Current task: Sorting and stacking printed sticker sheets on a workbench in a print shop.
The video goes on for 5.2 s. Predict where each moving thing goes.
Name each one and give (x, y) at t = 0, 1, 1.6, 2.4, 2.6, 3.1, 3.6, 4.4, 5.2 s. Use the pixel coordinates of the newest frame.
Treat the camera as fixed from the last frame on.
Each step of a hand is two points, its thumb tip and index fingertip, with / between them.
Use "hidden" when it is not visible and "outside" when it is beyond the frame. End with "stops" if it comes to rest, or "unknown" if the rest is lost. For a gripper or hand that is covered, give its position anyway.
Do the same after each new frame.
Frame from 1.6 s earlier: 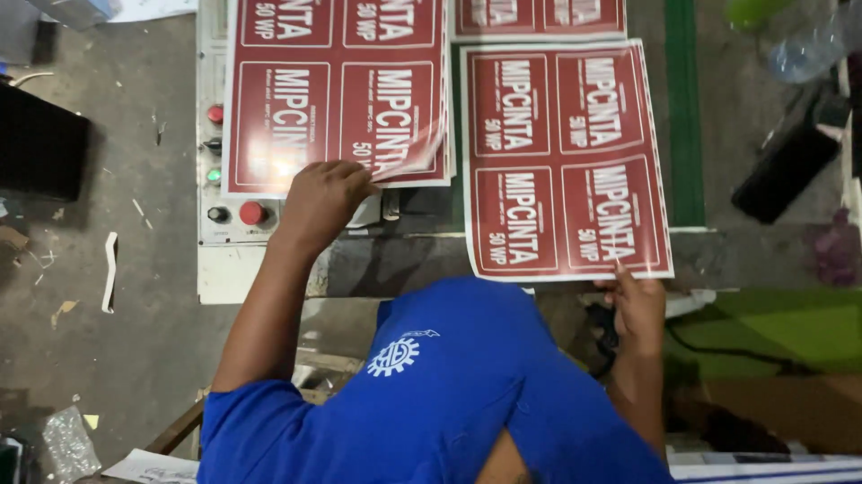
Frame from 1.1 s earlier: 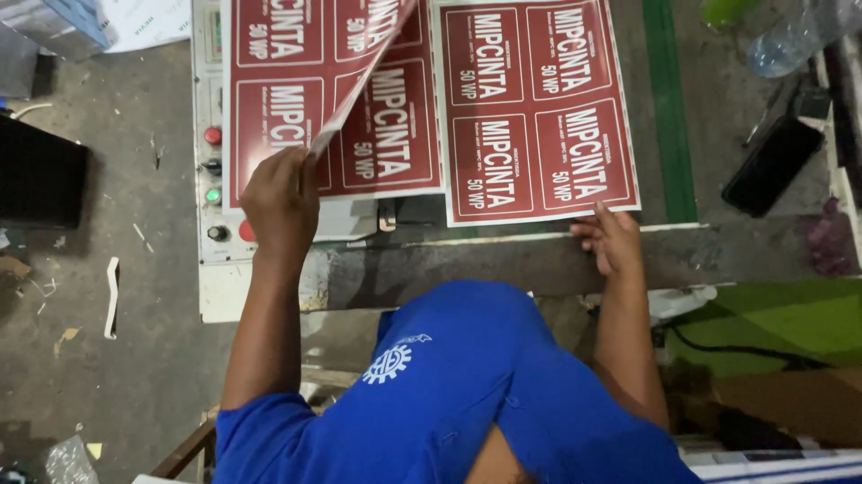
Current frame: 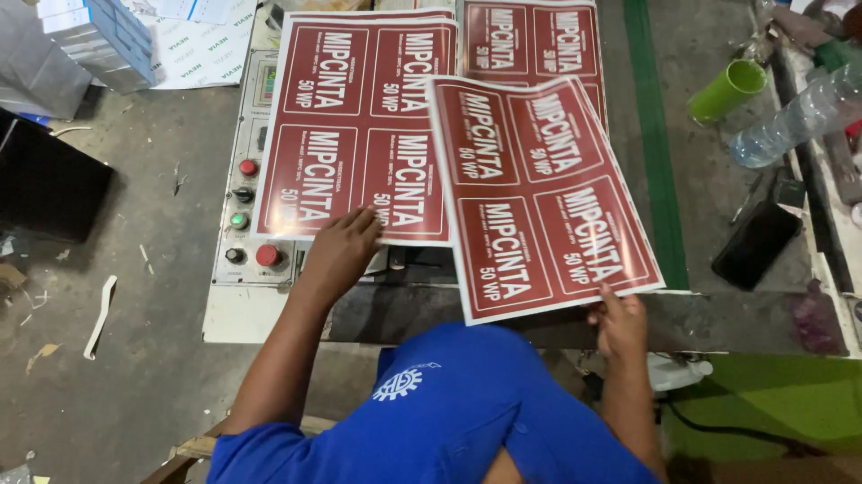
red MIPCINTA sticker sheet: (539, 196) (561, 171) (527, 67) (527, 67) (527, 67) hidden hidden hidden hidden
red MIPCINTA sticker sheet: (357, 128) (370, 134) (407, 145) (567, 212) (559, 214) (547, 173) (550, 126) stops
red MIPCINTA sticker sheet: hidden (425, 194) (425, 194) (356, 125) (358, 126) (350, 135) (414, 137) (540, 139) (556, 156)
red MIPCINTA sticker sheet: hidden hidden hidden hidden hidden hidden (453, 201) (453, 201) (367, 102)
left hand: (379, 244)/(377, 225) (362, 206)/(358, 200) (458, 264)/(459, 245) (366, 242)/(369, 224) (369, 221)/(362, 215) (364, 213)/(362, 206) (380, 212)/(382, 198) (443, 231)/(442, 214) (386, 221)/(383, 204)
right hand: (605, 285)/(606, 283) (596, 267)/(592, 264) (499, 265)/(492, 245) (619, 307)/(617, 298) (615, 314)/(614, 308) (598, 266)/(595, 272) (586, 250)/(574, 242) (569, 247)/(568, 236) (599, 266)/(595, 263)

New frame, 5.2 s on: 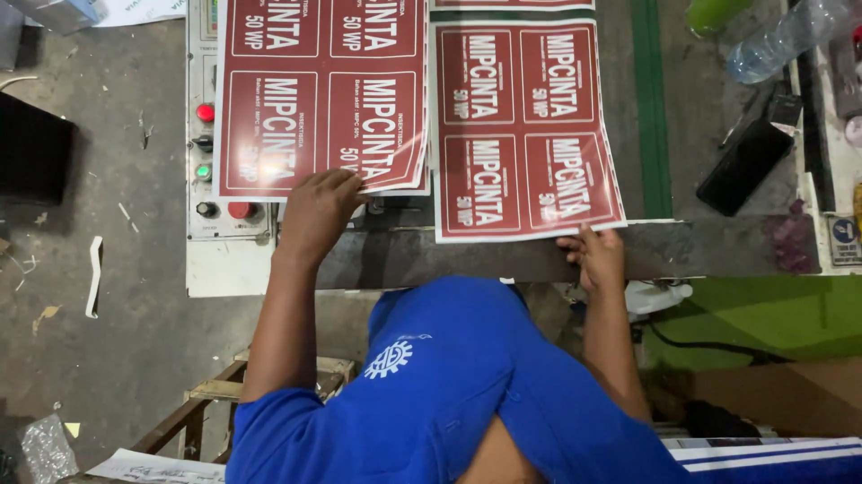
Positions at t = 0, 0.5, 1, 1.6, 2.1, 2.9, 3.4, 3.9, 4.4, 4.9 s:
red MIPCINTA sticker sheet: (525, 130) (520, 50) (520, 50) (520, 50) hidden hidden hidden hidden hidden hidden
red MIPCINTA sticker sheet: (323, 74) (302, 62) (345, 71) (485, 126) (540, 134) (559, 13) stops
red MIPCINTA sticker sheet: hidden hidden hidden (303, 86) (319, 77) (348, 75) (448, 121) (533, 173) (524, 169) (521, 126)
red MIPCINTA sticker sheet: hidden hidden hidden hidden hidden hidden (297, 88) (317, 76) (329, 82) (329, 82)
left hand: (362, 194)/(358, 177) (317, 164)/(305, 163) (407, 198)/(411, 180) (386, 208)/(369, 180) (343, 178)/(339, 170) (397, 195)/(397, 178) (414, 214)/(406, 187) (362, 198)/(352, 178) (214, 217)/(191, 212) (219, 224)/(197, 222)
right hand: (584, 222)/(580, 218) (565, 201)/(562, 192) (470, 212)/(462, 193) (569, 227)/(567, 222) (591, 241)/(591, 234) (509, 205)/(504, 194) (546, 215)/(543, 204) (603, 270)/(602, 260) (589, 267)/(588, 260) (586, 212)/(584, 207)

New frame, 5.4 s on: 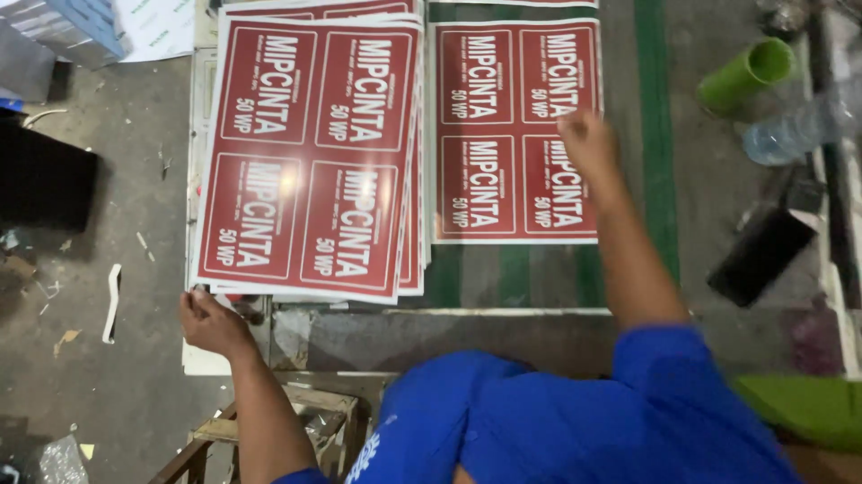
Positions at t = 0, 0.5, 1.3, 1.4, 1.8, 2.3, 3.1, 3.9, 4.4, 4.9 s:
red MIPCINTA sticker sheet: (515, 3) outside outside outside outside outside hidden hidden hidden hidden
red MIPCINTA sticker sheet: (516, 132) (516, 132) (516, 132) (516, 132) (516, 132) (516, 132) (513, 116) (518, 90) (497, 156) (497, 156)
left hand: (198, 291)/(188, 291) (205, 307)/(190, 304) (206, 307)/(190, 306) (205, 308)/(190, 306) (203, 306)/(193, 304) (197, 303)/(198, 306) (191, 318)/(187, 319) (183, 304)/(170, 304) (175, 291)/(173, 287) (295, 363)/(290, 352)
right hand: (561, 123)/(565, 122) outside outside outside outside outside (506, 153)/(528, 122) (502, 146)/(526, 118) (478, 330)/(480, 322) (444, 296)/(443, 278)

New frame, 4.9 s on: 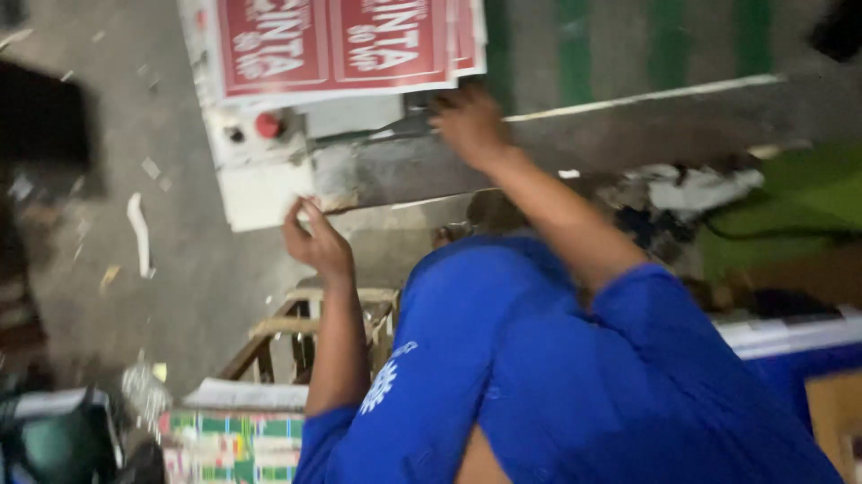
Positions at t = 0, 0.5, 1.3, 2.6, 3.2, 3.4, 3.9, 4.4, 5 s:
right hand: (442, 117)/(437, 98) (442, 176)/(435, 161) (623, 234)/(613, 221) (568, 101)/(585, 95) (556, 84)/(574, 74) (547, 90)/(565, 79) (569, 121)/(584, 110) (562, 136)/(575, 122) (557, 147)/(569, 133)

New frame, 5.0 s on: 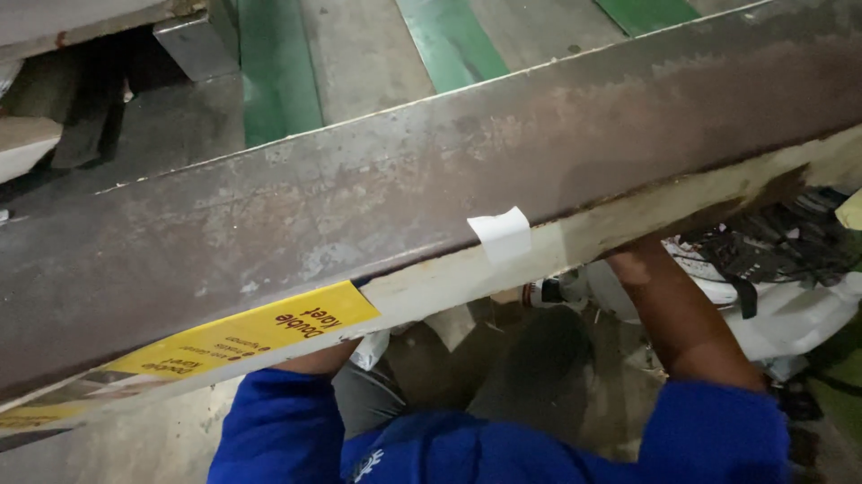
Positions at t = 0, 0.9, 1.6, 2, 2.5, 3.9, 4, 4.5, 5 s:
right hand: (475, 246)/(487, 221) (486, 238)/(498, 212) (495, 244)/(505, 217) (506, 235)/(518, 209) (465, 176)/(475, 146) (520, 223)/(532, 195) (524, 215)/(530, 189) (505, 239)/(509, 210) (450, 214)/(450, 199)

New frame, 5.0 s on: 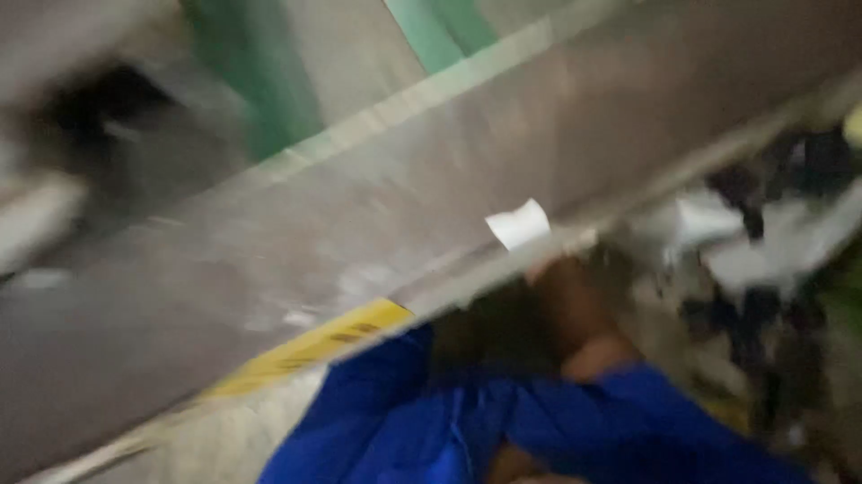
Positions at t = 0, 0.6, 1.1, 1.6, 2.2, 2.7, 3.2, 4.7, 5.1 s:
small metal tool: hidden hidden (578, 182) (296, 141) (108, 114) stops
right hand: (525, 277)/(523, 261) (604, 355)/(589, 349) unknown

